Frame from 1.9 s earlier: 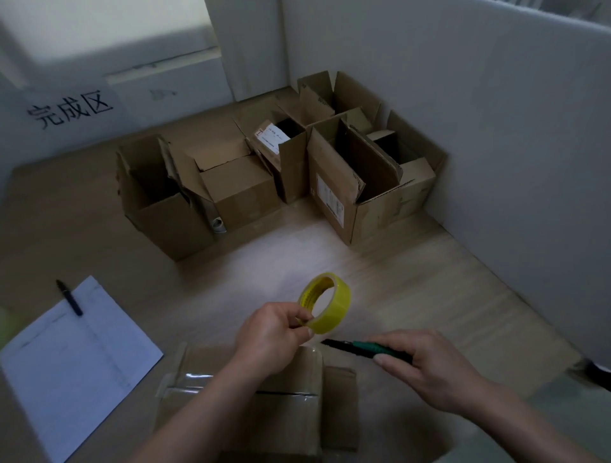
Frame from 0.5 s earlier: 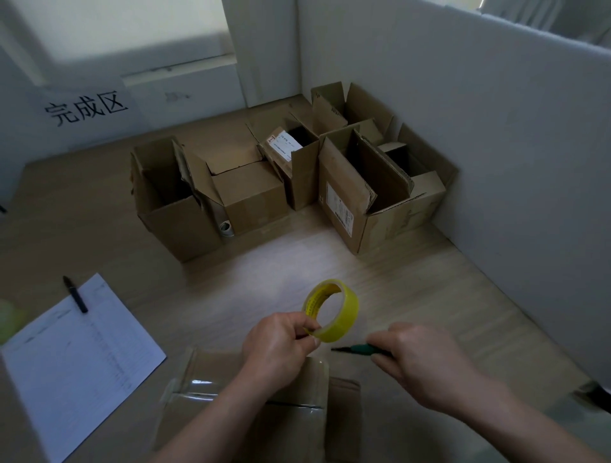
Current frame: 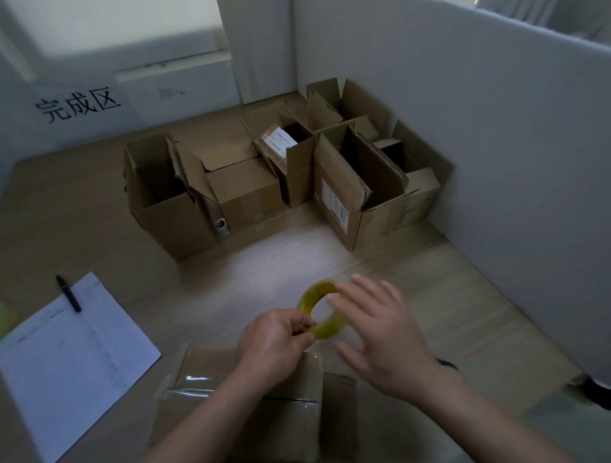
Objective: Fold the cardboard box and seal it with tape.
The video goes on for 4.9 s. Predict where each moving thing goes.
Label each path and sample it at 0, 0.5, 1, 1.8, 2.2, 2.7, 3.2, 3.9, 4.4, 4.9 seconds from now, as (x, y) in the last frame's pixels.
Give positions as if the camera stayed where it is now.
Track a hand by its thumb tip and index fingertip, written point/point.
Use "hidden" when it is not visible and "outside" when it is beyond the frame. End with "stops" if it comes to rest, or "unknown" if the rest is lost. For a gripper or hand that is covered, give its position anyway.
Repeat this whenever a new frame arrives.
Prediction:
yellow tape roll: (323, 308) (320, 337) (379, 335) (422, 355) (396, 365) (396, 365) (396, 365) (396, 365) (396, 365) (399, 358)
small cardboard box with taped seam: (250, 406) (250, 406) (250, 406) (250, 406) (251, 404) (251, 395) (252, 367) (256, 292) (273, 288) (275, 288)
left hand: (316, 332)/(319, 328) (306, 333)/(295, 332) (299, 337)/(294, 333) (295, 335)/(297, 325) (286, 327)/(292, 311) (227, 353)/(210, 330) (267, 321)/(213, 310) (274, 329)/(287, 322) (294, 332)/(285, 311) (288, 332)/(283, 304)
right hand: (337, 342)/(332, 297) (322, 340)/(306, 334) (367, 345)/(373, 337) (364, 366)/(365, 339) (309, 339)/(289, 372) (313, 339)/(293, 354) (322, 350)/(303, 350) (303, 288)/(294, 243) (336, 305)/(335, 287) (415, 395)/(424, 386)

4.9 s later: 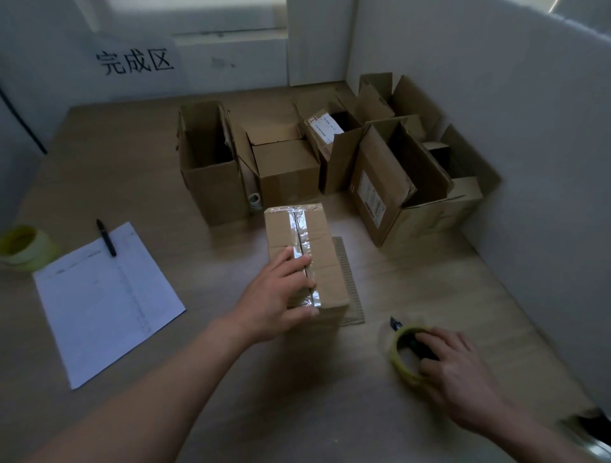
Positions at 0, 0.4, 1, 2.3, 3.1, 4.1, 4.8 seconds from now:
yellow tape roll: (416, 355) (412, 354) (383, 329) (426, 363) (363, 310) (359, 278) (348, 289)
small cardboard box with taped seam: (307, 265) (308, 265) (303, 267) (303, 267) (303, 267) (307, 260) (279, 280)
left hand: (315, 309)/(313, 282) (309, 301)/(307, 282) (313, 322)/(301, 284) (350, 346)/(355, 360) (263, 314)/(265, 325) (311, 302)/(310, 271) (321, 318)/(292, 298)
right hand: (424, 393)/(434, 387) (424, 397)/(426, 386) (394, 330)/(398, 338) (386, 356)/(376, 325) (347, 311)/(341, 287) (339, 301)/(337, 286) (324, 326)/(326, 305)

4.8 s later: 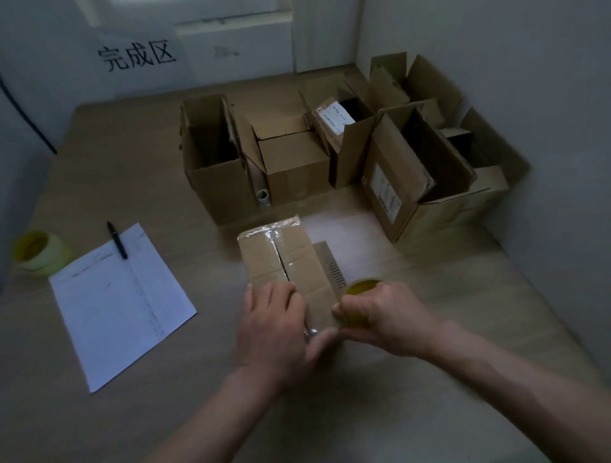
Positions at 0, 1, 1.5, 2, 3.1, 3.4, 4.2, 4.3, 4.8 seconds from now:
yellow tape roll: (362, 299) (389, 283) (388, 275) (387, 276) (372, 295) (371, 298) (443, 320) (444, 335) (430, 338)
green utility knife: (455, 371) (455, 371) (438, 360) (402, 346) (447, 353) stops
left hand: (334, 326)/(302, 303) (371, 299)/(367, 289) (374, 293)/(367, 280) (376, 296)/(367, 286) (357, 277)/(349, 271) (343, 282)/(347, 272) (344, 287)/(347, 277) (356, 285)/(349, 277) (342, 265)/(346, 240)
right hand: (337, 334)/(338, 312) (404, 303)/(413, 282) (436, 371)/(427, 347) (401, 355)/(392, 329) (362, 302)/(344, 274) (353, 309)/(359, 310) (417, 347)/(425, 340) (424, 364)/(421, 340) (358, 316)/(357, 282)

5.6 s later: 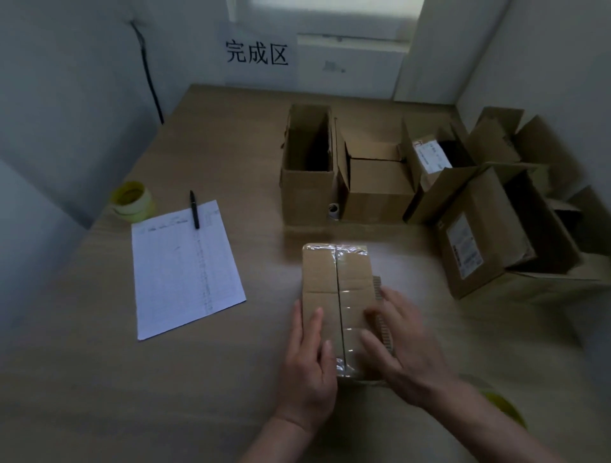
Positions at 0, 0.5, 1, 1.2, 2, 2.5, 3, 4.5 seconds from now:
small cardboard box with taped seam: (341, 313) (346, 314) (345, 317) (343, 314) (342, 307) (390, 286) (396, 289) (474, 245)
left hand: (325, 337)/(317, 304) (326, 337)/(319, 302) (351, 271)/(347, 237) (338, 253)/(333, 227) (331, 308)/(304, 285) (324, 256)/(334, 274) (397, 316)/(362, 253) (453, 239)/(435, 213)
right hand: (360, 329)/(359, 303) (348, 234)/(338, 243) (359, 280)/(378, 249) (363, 280)/(381, 250) (363, 332)/(374, 299) (472, 272)/(413, 276) (436, 274)/(432, 285) (502, 253)/(500, 225)

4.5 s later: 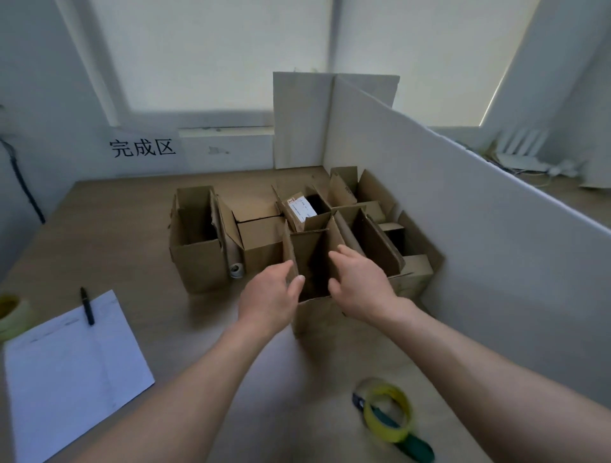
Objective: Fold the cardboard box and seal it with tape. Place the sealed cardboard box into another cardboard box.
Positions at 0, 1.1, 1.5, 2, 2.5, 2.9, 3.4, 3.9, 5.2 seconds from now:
left hand: (301, 272)/(290, 255) outside unknown
right hand: (332, 273)/(329, 254) outside unknown

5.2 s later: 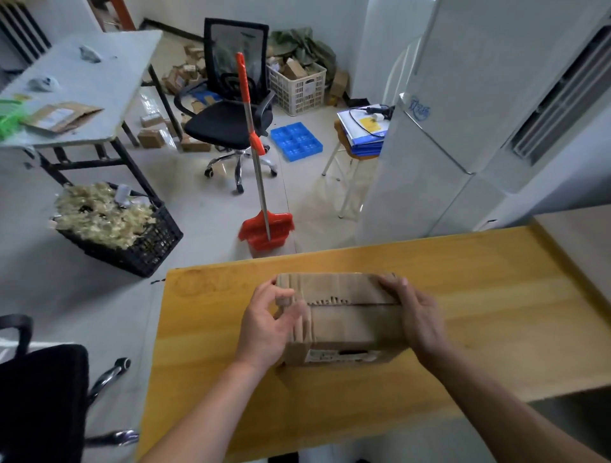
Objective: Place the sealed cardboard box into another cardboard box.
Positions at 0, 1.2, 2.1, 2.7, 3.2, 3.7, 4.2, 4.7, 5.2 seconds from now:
cardboard box with white label: (342, 318) outside outside outside outside outside outside outside outside
left hand: (304, 300)/(296, 301) outside outside outside outside outside outside outside outside
right hand: (390, 277)/(374, 278) outside outside outside outside outside outside outside outside

